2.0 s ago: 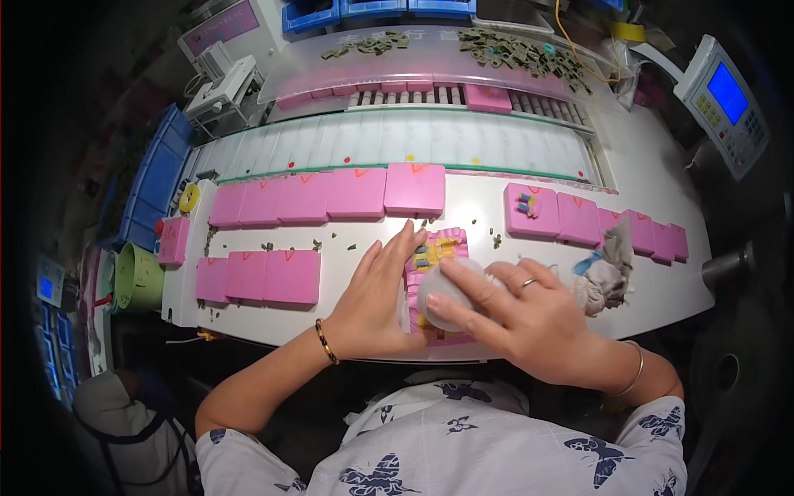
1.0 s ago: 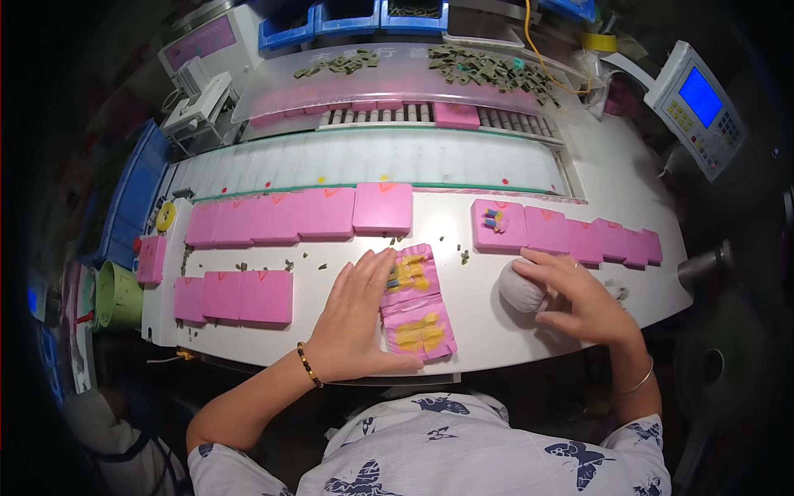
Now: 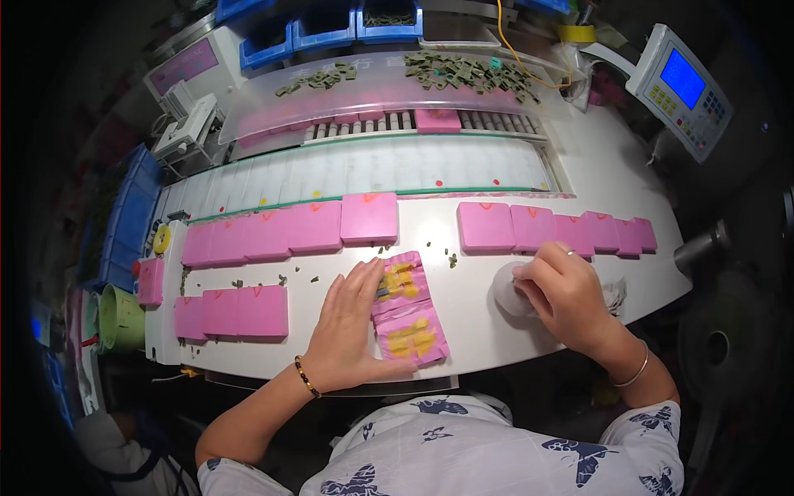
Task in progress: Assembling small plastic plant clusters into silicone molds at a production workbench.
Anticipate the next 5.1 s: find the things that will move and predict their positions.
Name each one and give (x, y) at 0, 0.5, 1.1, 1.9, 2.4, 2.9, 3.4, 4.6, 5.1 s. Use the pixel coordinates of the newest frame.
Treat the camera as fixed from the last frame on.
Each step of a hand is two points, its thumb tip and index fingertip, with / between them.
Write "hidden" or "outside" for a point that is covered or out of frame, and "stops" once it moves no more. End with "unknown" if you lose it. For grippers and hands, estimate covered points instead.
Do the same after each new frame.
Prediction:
pink silicone mold: (404, 312) (401, 313) (394, 312) (388, 319) (394, 319) (410, 340) (401, 343) (398, 340) (393, 317)
blue two-pronged mold insert: (519, 283) (471, 298) (411, 278) (412, 283) (426, 296) (434, 311) (426, 322) hidden hidden
right hand: (530, 283)/(528, 271) (476, 296)/(475, 283) (417, 273)/(426, 257) (416, 276)/(428, 269) (437, 294)/(446, 278) (430, 323)/(429, 299) (444, 327)/(429, 304) (439, 323)/(428, 294) (434, 318)/(433, 291)

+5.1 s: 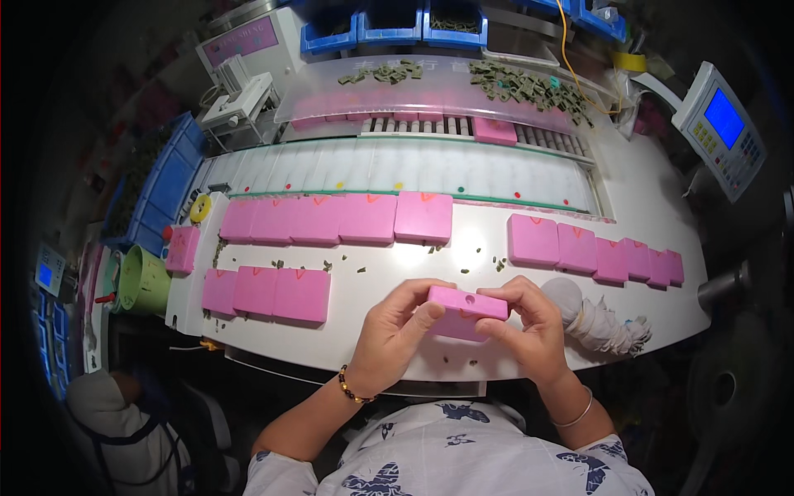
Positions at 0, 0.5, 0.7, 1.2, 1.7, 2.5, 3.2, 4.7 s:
pink silicone mold: (466, 312) (359, 171) (304, 157) (273, 156) (273, 156) (273, 156) (273, 156) hidden
pink silicone mold: (424, 217) (424, 217) (422, 218) (444, 259) (451, 316) (447, 312) (448, 314) (439, 314)
left hand: (442, 306)/(445, 286) (373, 192)/(344, 168) (322, 164)/(298, 152) (439, 271)/(441, 240) (448, 307)/(451, 287) (423, 261)/(443, 268) (426, 267)/(444, 273) (452, 311)/(449, 285)
right hand: (479, 322)/(481, 295) (433, 234)/(445, 188) (433, 244)/(436, 184) (468, 279)/(459, 240) (470, 329)/(465, 315) (471, 308)/(480, 288) (445, 311)/(460, 277) (468, 303)/(462, 289)

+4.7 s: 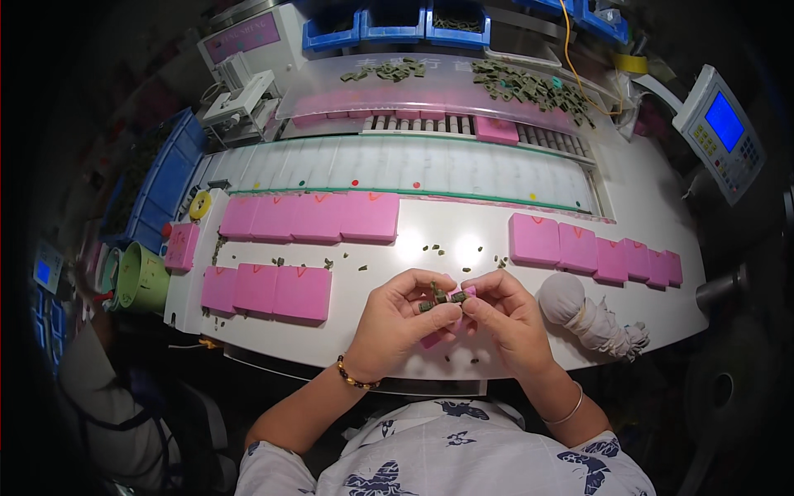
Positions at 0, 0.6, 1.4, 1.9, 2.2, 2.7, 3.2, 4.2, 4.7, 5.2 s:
blue two-pronged mold insert: (466, 295) (547, 269) (460, 327) (494, 300) (501, 256) (527, 263) (595, 263) (568, 291) (565, 303) (457, 328)
dark green molded cluster: (439, 299) (412, 289) (437, 323) hidden hidden hidden hidden hidden hidden hidden
left hand: (453, 309)/(451, 284) (436, 308)/(425, 291) (449, 336)/(444, 322) (410, 297)/(420, 288) (207, 168)/(203, 163) (252, 179)/(240, 155) (416, 291)/(423, 265) (392, 296)/(399, 272) (430, 335)/(432, 294) (432, 319)/(424, 303)
right hand: (470, 301)/(464, 287) (546, 270)/(531, 264) (472, 333)/(477, 327) (471, 286)/(474, 305) (493, 264)/(490, 257) (519, 264)/(514, 245) (587, 266)/(585, 245) (579, 294)/(583, 283) (570, 289)/(577, 286) (468, 334)/(470, 324)

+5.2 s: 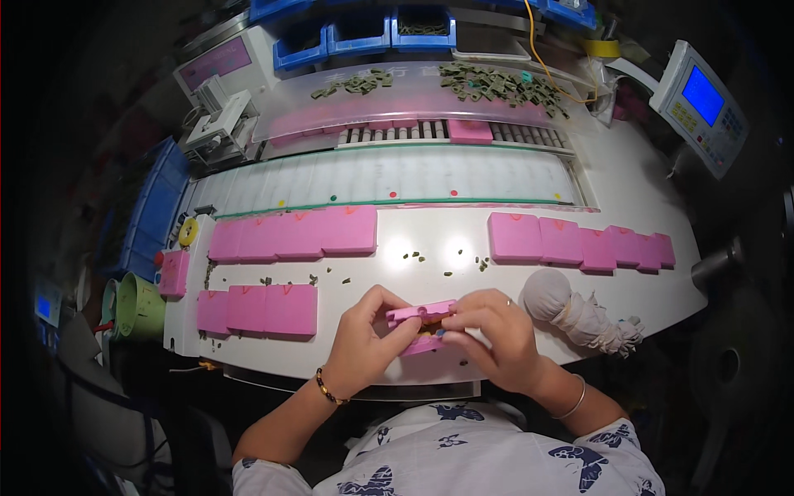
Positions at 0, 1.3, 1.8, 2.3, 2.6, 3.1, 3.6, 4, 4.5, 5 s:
white cloth powder pouch: (576, 314) (576, 314) (576, 314) (576, 314) (553, 302) (441, 270) (457, 286) (449, 292) (444, 335) (529, 308)
pink silicone mold: (422, 327) (419, 325) (413, 322) (415, 322) (413, 321) (417, 328) (416, 323) (417, 327) (411, 313) (417, 319)
blue two-pronged mold insert: (442, 332) (472, 289) stops
left hand: (416, 325)/(408, 310) (401, 280)/(401, 283) (397, 304)/(377, 263) (407, 379)/(395, 276) (410, 384)/(384, 267) (410, 381)/(378, 262) (414, 378)/(380, 261) (412, 377)/(376, 264) (414, 376)/(378, 263) (417, 379)/(385, 272)
right hand: (452, 338)/(452, 327) (463, 300)/(468, 281) (428, 358)/(421, 294) (430, 358)/(426, 289) (549, 320)/(556, 256) (467, 292)/(426, 256) (458, 304)/(416, 277) (433, 322)/(396, 292) (463, 361)/(418, 339) (537, 332)/(501, 299)

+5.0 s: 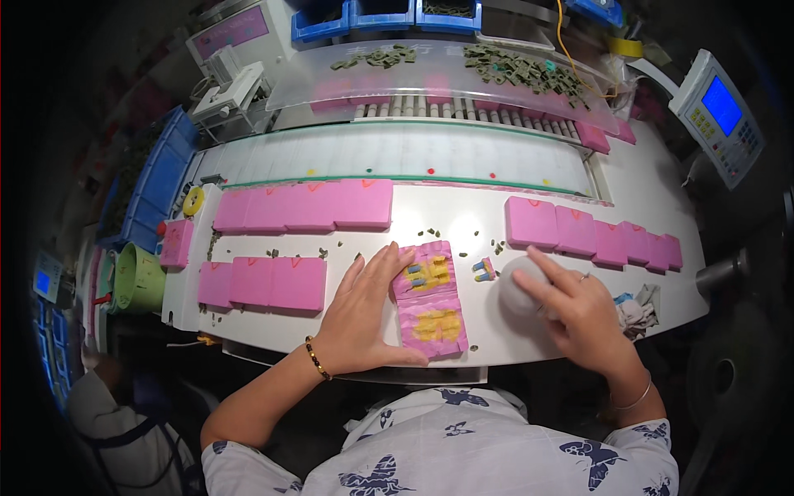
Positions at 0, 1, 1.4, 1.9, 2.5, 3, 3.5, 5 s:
white cloth powder pouch: (543, 295) (582, 306) stops
pink silicone mold: (429, 300) hidden hidden hidden (427, 301) (427, 301) (442, 298) (459, 332)
blue two-pronged mold insert: (484, 270) (519, 257) (546, 284) (517, 289) (443, 270) (439, 272) (460, 277) (473, 316)
right hand: (548, 320)/(517, 284) (523, 266)/(525, 248) (550, 280)/(552, 273) (522, 290)/(522, 281) (450, 265)/(457, 261) (439, 273)/(445, 270) (467, 272)/(470, 264) (478, 325)/(469, 314)

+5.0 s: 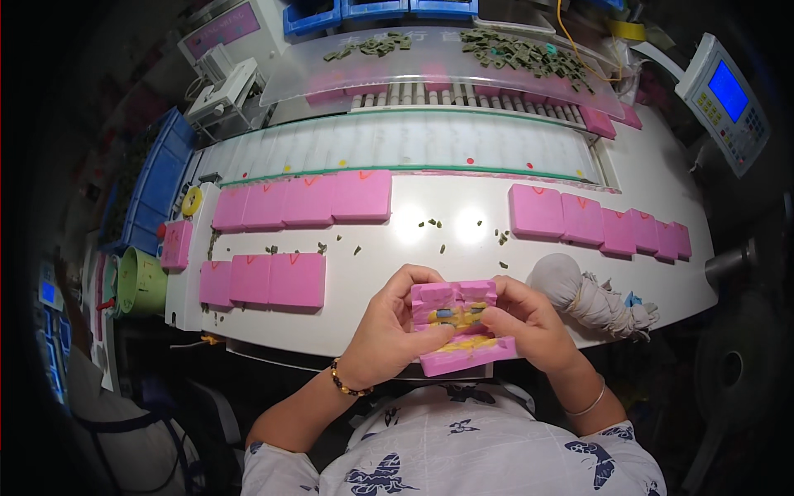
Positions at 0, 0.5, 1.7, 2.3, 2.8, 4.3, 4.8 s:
pink silicone mold: (462, 327) (466, 327) (378, 177) (244, 105) stops
pink silicone mold: (298, 280) (298, 280) (298, 280) (298, 280) (375, 283) (442, 300) (447, 292)
left hand: (454, 330)/(443, 283) (454, 325)/(463, 294) (397, 211)/(365, 175) (309, 170)/(289, 150) (382, 311)/(359, 265) (426, 253)/(432, 273) (424, 246)/(443, 265)
right hand: (482, 318)/(473, 307) (485, 325)/(473, 306) (464, 260)/(456, 246) (467, 312)/(464, 301) (456, 314)/(457, 291) (469, 294)/(480, 271) (463, 284)/(477, 271)

